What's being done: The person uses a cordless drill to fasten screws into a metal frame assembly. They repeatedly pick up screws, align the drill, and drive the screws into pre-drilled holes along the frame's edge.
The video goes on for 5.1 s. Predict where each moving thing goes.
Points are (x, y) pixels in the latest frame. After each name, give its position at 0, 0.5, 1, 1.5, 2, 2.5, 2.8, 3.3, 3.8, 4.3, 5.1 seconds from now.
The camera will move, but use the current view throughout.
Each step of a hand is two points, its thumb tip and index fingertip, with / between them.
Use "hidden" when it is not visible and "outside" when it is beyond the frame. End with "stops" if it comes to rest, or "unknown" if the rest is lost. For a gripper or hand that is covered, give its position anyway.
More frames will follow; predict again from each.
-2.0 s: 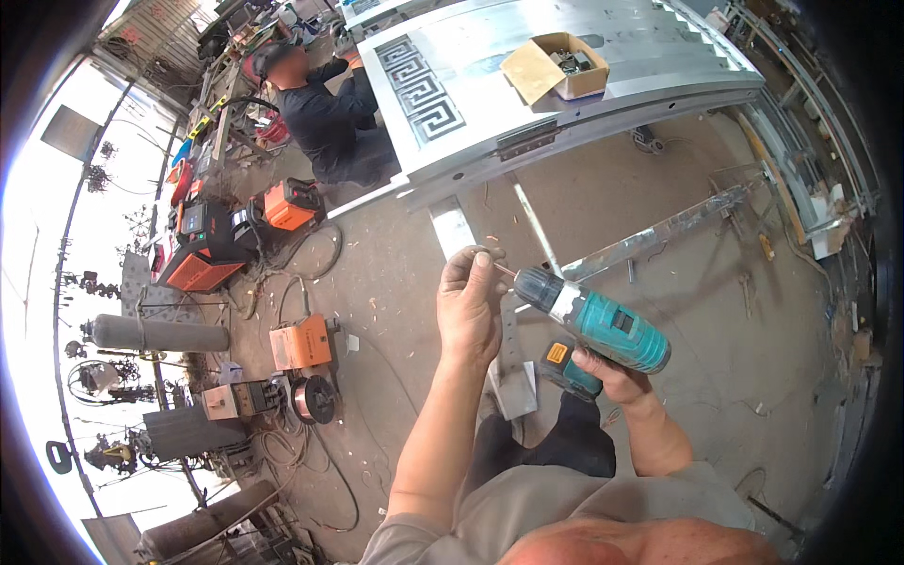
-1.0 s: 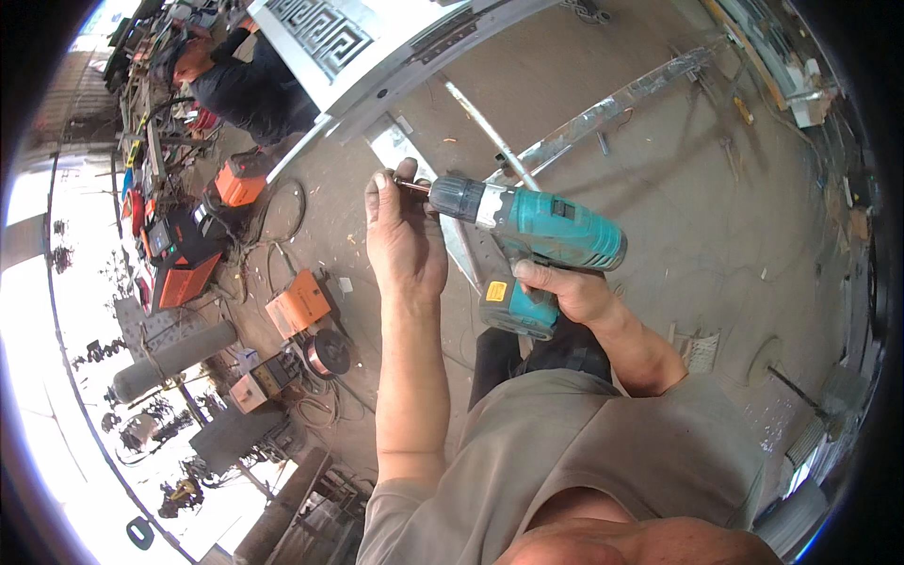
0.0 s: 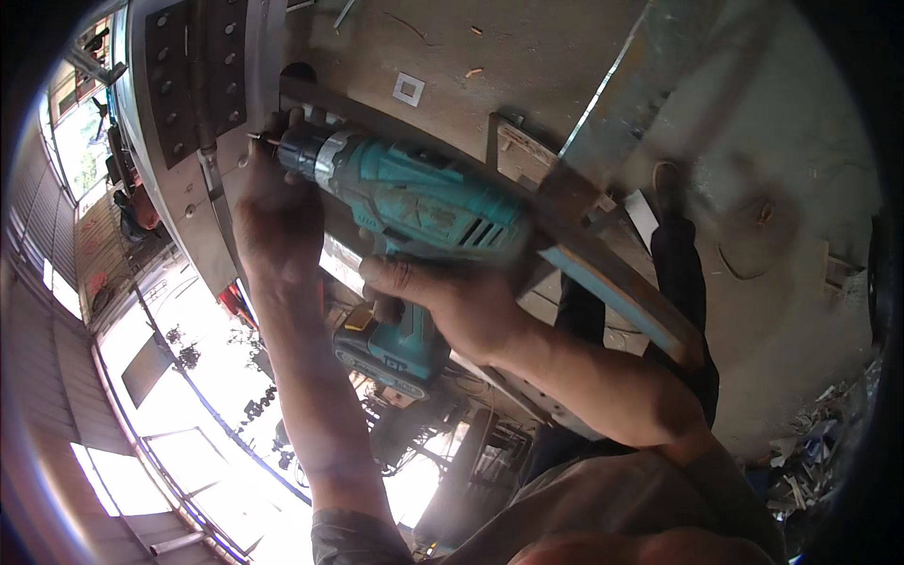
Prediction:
teal cordless drill: (417, 212) (393, 237) (400, 265) (393, 297) (389, 283) (376, 283) (378, 280) (374, 289) (376, 293) (377, 289) (387, 287)
small metal screw: (254, 136) (239, 159) (249, 174) (215, 195) (259, 205) (253, 212) (250, 216) (249, 227) (249, 231) (251, 221) (259, 213)
left hand: (281, 149)/(293, 119) (241, 183)/(265, 146) (218, 190)/(185, 201) (213, 214)/(205, 224) (208, 231)/(194, 234) (223, 233)/(210, 240) (229, 235)/(224, 260) (231, 240)/(225, 266) (236, 239)/(231, 264) (241, 240)/(233, 256) (243, 243)/(235, 254)
right hand: (370, 269)/(368, 262) (359, 292)/(353, 316) (522, 156)/(495, 175) (621, 118)/(600, 125) (477, 241)/(459, 260) (344, 317)/(347, 338) (344, 316)/(349, 341) (341, 323)/(359, 353) (340, 332)/(364, 357) (342, 326)/(367, 348) (342, 332)/(355, 330)

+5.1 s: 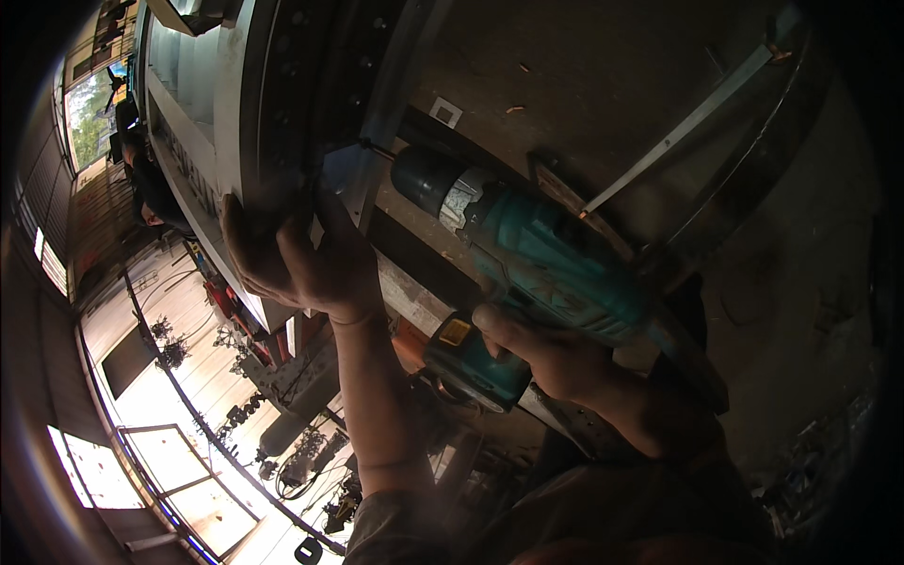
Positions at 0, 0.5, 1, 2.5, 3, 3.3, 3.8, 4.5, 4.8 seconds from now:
teal cordless drill: (531, 261) (531, 264) (534, 269) (513, 281) (505, 294) (504, 297) (503, 296) (497, 301) (496, 303)
small metal screw: (363, 143) (360, 142) (362, 144) (358, 153) (356, 160) stops
left hand: (316, 186)/(302, 198) (317, 187)/(303, 201) (318, 186)/(308, 202) (292, 240)/(207, 174) stops
right hand: (474, 313)/(463, 317) (473, 330)/(460, 336) (484, 343)/(462, 315) (479, 350)/(465, 312) (480, 361)/(467, 312) (488, 358)/(475, 304) (496, 347)/(475, 299) (550, 287)/(492, 282) (550, 286)/(499, 281)

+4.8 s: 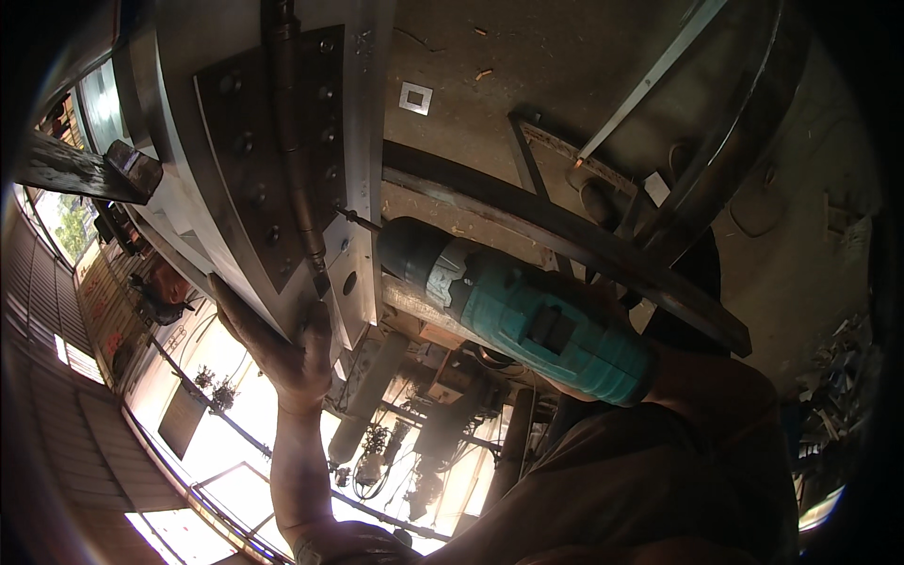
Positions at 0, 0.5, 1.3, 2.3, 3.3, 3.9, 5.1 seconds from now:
teal cordless drill: (520, 314) (519, 315) (514, 315) (520, 308) (525, 294) (517, 292) (519, 304)
left hand: (317, 311)/(215, 278) (316, 314)/(215, 279) (314, 313)/(215, 279) (314, 312)/(215, 281) (342, 263)/(216, 269) (292, 263)/(201, 249) (291, 274)/(203, 252)
right hand: (566, 284)/(518, 294) (558, 277)/(511, 303) (541, 304)/(492, 306) (548, 310)/(505, 296) (550, 321)/(511, 292) (510, 339)/(495, 299) (548, 311)/(498, 294)

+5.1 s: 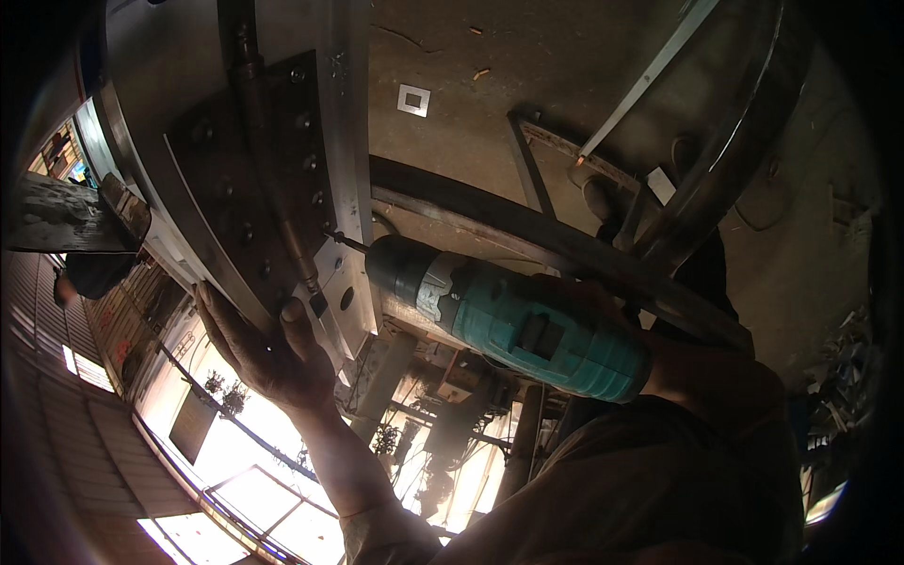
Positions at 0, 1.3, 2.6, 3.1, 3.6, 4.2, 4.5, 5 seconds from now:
teal cordless drill: (514, 321) (512, 323) (505, 324) (511, 297) (511, 289) (522, 281) (515, 279) (515, 279)
right hand: (543, 327)/(493, 311) (543, 339)/(494, 315) (534, 342)/(491, 312) (502, 341)/(484, 296) (500, 342)/(476, 303) (493, 342)/(479, 320) stops

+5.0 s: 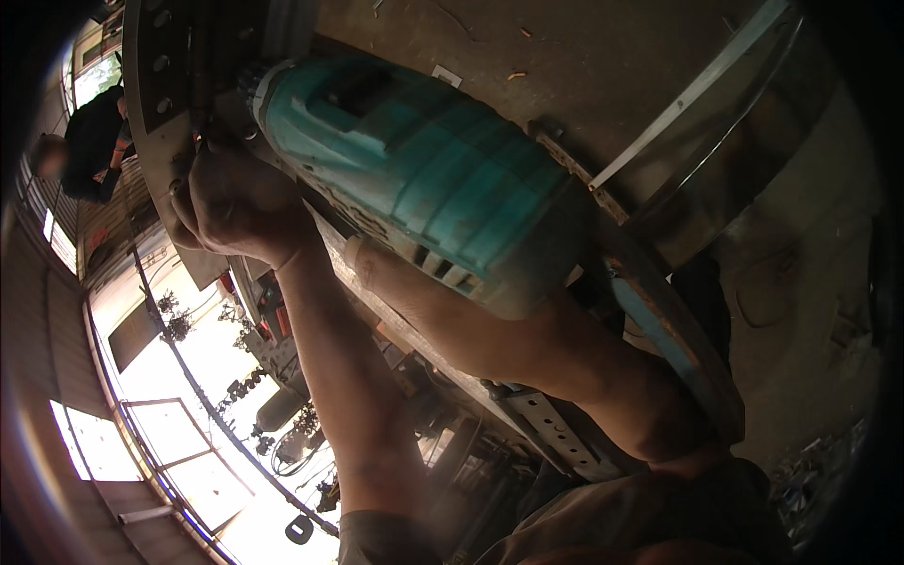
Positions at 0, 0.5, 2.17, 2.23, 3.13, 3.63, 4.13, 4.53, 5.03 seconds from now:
teal cordless drill: (421, 177) (399, 190) (362, 216) (360, 215) (359, 216) (367, 202) (373, 211) stops
left hand: (228, 138)/(218, 145) (224, 131)/(226, 148) (231, 127)/(209, 132) (230, 137)/(204, 138) (227, 156)/(212, 133) (227, 152)/(213, 135) (217, 149)/(203, 142) (221, 145)/(200, 143) (243, 139)/(201, 140)
right hand: (354, 257)/(347, 214) (353, 264)/(342, 217) (351, 267)/(360, 202) (347, 271)/(357, 206) (351, 269)/(348, 175) (357, 268)/(359, 206) (343, 276)/(352, 202) (345, 272)/(345, 195) (356, 263)/(350, 187)

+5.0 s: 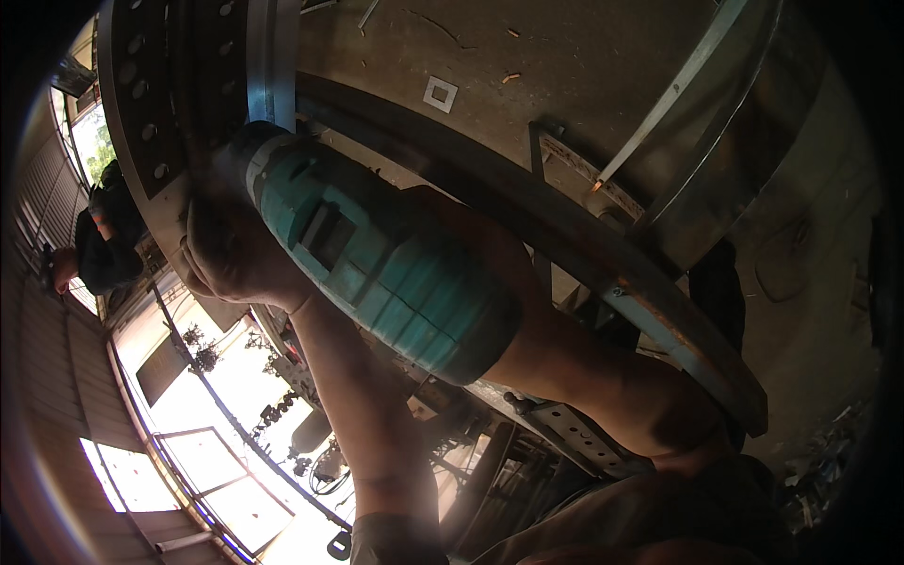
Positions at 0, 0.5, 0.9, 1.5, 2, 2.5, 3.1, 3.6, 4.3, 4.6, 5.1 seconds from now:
left hand: (244, 186)/(204, 192) (238, 187)/(204, 194) (227, 195)/(210, 190) (228, 193)/(208, 191) (224, 197)/(202, 197) (225, 199)/(202, 198) (228, 194)/(213, 198) (229, 196)/(219, 201) (233, 189)/(215, 202) (239, 186)/(221, 202) (230, 187)/(217, 200)
right hand: (365, 308)/(349, 236) (367, 317)/(349, 246) (363, 296)/(362, 211) (371, 324)/(359, 235) (364, 323)/(353, 237) (361, 319)/(355, 235) (391, 260)/(364, 200) (368, 320)/(359, 180) (383, 290)/(384, 174) (380, 308)/(376, 222) (382, 317)/(373, 216)

